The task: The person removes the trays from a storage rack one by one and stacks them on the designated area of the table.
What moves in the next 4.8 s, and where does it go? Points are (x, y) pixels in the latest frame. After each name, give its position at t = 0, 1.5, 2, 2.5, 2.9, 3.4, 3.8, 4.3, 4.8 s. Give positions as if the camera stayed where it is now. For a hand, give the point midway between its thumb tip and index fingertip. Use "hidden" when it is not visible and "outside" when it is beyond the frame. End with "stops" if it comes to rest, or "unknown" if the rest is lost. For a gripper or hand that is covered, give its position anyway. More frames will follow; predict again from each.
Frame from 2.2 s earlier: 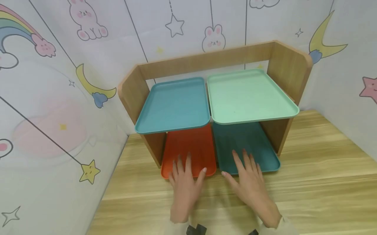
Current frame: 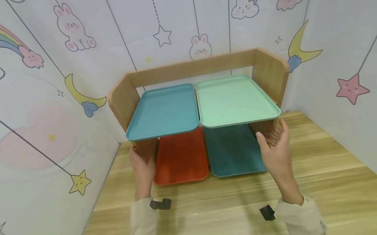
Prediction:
mint green tray: (233, 100) (233, 100) (233, 100) (233, 102) (233, 102) (234, 104) (235, 106) (238, 109) (239, 110)
right hand: (265, 125) (266, 111) (265, 111) (263, 111) (266, 111) (270, 113) (273, 117) (280, 120) (283, 123)

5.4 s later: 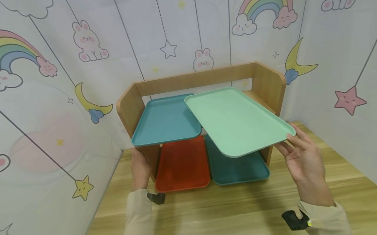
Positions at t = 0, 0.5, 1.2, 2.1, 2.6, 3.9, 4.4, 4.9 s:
mint green tray: (237, 120) (234, 123) (231, 128) (227, 138) hidden (222, 172) (221, 181) (221, 192)

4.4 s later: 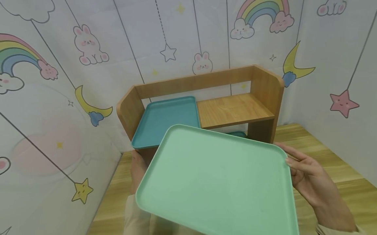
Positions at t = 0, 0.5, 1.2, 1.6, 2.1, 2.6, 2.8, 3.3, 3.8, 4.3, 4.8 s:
mint green tray: (221, 183) (220, 193) (221, 204) (222, 205) (224, 207) (223, 210) (222, 210) (221, 212) (219, 214) (218, 215) (217, 217)
right hand: (277, 152) (274, 159) (268, 165) (266, 168) (265, 172) (261, 176) (259, 177) (253, 181) (249, 184) (248, 185) (247, 188)

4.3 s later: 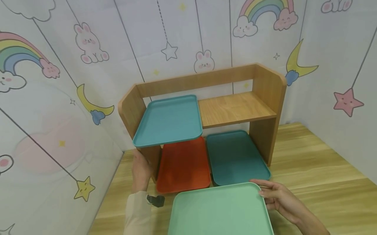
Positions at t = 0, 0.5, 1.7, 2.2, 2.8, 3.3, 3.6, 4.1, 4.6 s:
right hand: (249, 185) (248, 187) (247, 190) (247, 192) (247, 192) (247, 192) (247, 193) (246, 192) (247, 187)

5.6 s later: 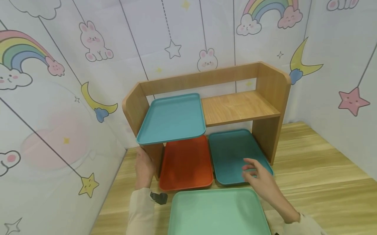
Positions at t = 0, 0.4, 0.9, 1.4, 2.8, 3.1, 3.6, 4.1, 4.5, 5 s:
light blue tray: (173, 118) (173, 118) (173, 118) (173, 118) (174, 118) (174, 118) (174, 120) (177, 122) (179, 123) (184, 126)
right hand: (238, 164) (229, 157) (218, 149) (210, 136) (199, 128) (199, 127) (202, 129) (206, 129) (212, 131) (219, 133)

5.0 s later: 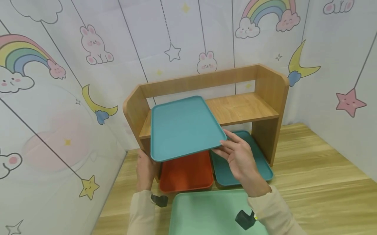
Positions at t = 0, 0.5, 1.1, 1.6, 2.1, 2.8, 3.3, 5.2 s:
light blue tray: (184, 127) (187, 128) (192, 131) (199, 133) (201, 137) (202, 140) (202, 149) (206, 179)
right hand: (218, 135) (225, 136) (233, 137) (243, 138) (248, 140) (252, 141) (253, 143) (258, 157)

